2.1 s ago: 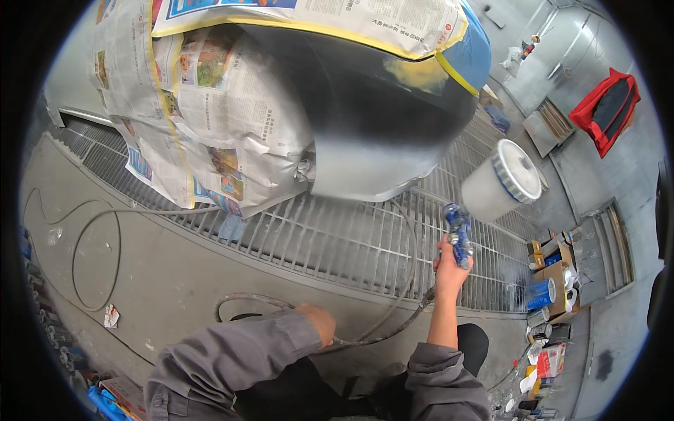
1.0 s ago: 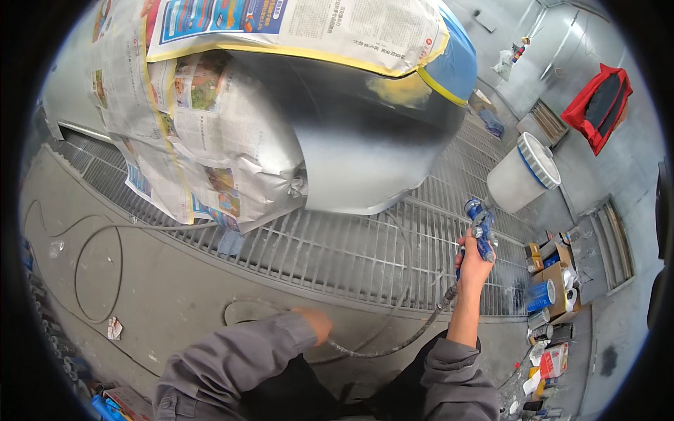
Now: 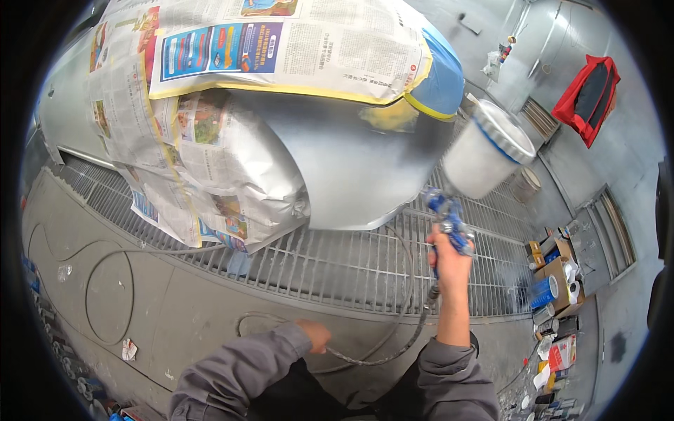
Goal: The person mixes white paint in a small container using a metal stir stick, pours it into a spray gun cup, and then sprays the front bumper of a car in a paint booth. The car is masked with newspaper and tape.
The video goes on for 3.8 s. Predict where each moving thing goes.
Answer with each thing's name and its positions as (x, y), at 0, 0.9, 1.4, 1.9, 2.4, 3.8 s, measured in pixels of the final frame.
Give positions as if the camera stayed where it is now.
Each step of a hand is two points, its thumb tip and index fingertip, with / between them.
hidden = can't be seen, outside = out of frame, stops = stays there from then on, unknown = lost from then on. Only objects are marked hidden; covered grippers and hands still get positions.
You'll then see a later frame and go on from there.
blue spray gun with white cup: (452, 202) (269, 145) (468, 170) (444, 153) (245, 72) (469, 55)
gray air hose: (348, 359) (279, 342) (330, 357) (314, 353) (283, 342) (384, 358)
left hand: (322, 353)/(320, 344) (244, 333)/(247, 323) (295, 342)/(298, 331) (283, 342)/(284, 330) (259, 339)/(259, 327) (348, 359)/(352, 343)
right hand: (435, 227)/(434, 232) (271, 188)/(277, 176) (450, 197)/(449, 204) (427, 187)/(426, 197) (241, 114)/(250, 128) (483, 103)/(487, 106)

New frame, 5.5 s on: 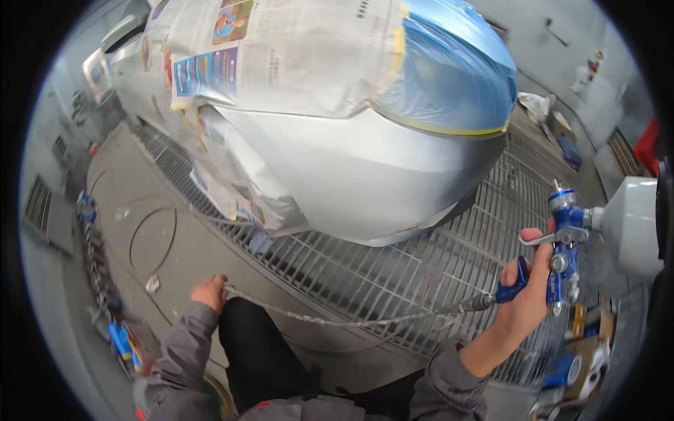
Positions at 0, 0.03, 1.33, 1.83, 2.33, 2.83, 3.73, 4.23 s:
blue spray gun with white cup: (581, 221) (582, 217) (573, 175) (570, 140) (493, 87) (554, 114) (552, 134) (517, 162)
gray air hose: (316, 320) (323, 323) (441, 376) (438, 386) (437, 395) (495, 354) (472, 324) (436, 354)
left hand: (226, 293)/(224, 282) (230, 297)/(227, 286) (407, 394)/(398, 388) (400, 407)/(390, 399) (408, 419)/(399, 412) (472, 376)/(463, 368) (448, 344)/(437, 338) (416, 372)/(407, 363)
right hand: (548, 238)/(552, 217) (551, 237)/(554, 217) (565, 202)/(561, 208) (567, 169)/(566, 176) (506, 134)/(496, 136) (563, 140)/(561, 143) (552, 154)/(550, 159) (516, 203)/(511, 206)

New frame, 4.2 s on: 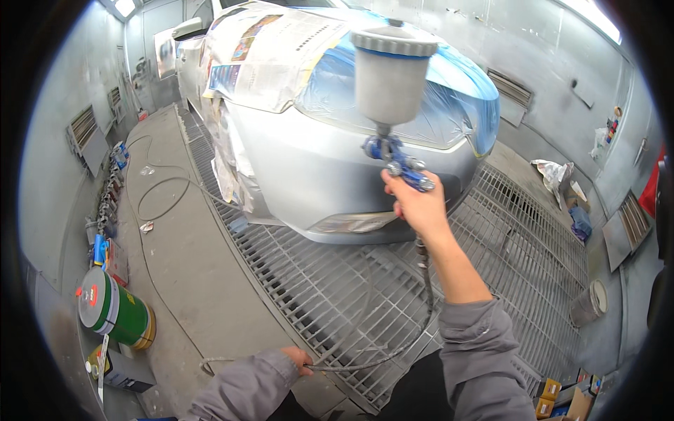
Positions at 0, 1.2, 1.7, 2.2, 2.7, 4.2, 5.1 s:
blue spray gun with white cup: (385, 137) (510, 188) (421, 225) (437, 218) (511, 204) (479, 240) (421, 264)
gray air hose: (342, 368) (386, 338) (367, 353) (376, 354) (402, 343) (394, 344) (380, 347)
left hand: (312, 375)/(310, 365) (365, 353)/(357, 343) (351, 362)/(344, 354) (360, 365)/(354, 354) (388, 358)/(381, 348) (380, 357)/(372, 347) (370, 361)/(365, 351)
right hand: (385, 174)/(388, 184) (498, 204)/(497, 210) (410, 243)/(412, 233) (427, 239)/(426, 234) (498, 216)/(496, 223) (466, 247)/(465, 247) (411, 280)/(411, 279)

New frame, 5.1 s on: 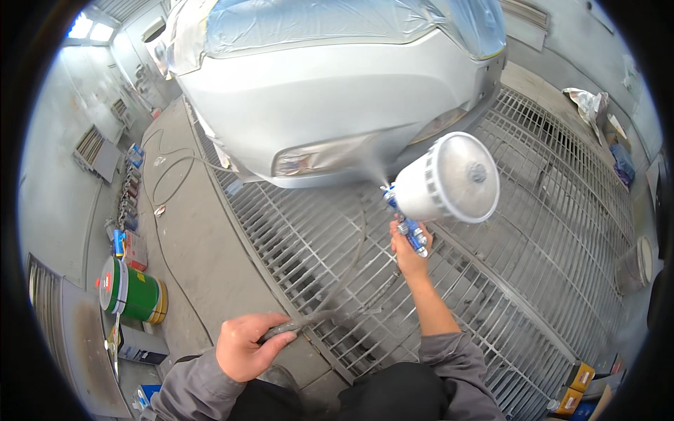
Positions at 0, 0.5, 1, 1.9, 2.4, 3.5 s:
blue spray gun with white cup: (405, 202) (328, 220) (455, 196) (412, 204) (317, 207) (392, 234)
gray air hose: (309, 320) (266, 329) (281, 327) (259, 326) (247, 334) (261, 297)
left hand: (290, 337)/(285, 322) (257, 346)/(250, 329) (262, 348)/(254, 329) (245, 349)/(235, 329) (240, 353)/(228, 332) (222, 317)/(212, 305)
right hand: (391, 224)/(393, 224) (320, 242)/(324, 237) (431, 213)/(431, 212) (390, 223)/(389, 228) (308, 232)/(311, 239) (370, 246)/(363, 254)

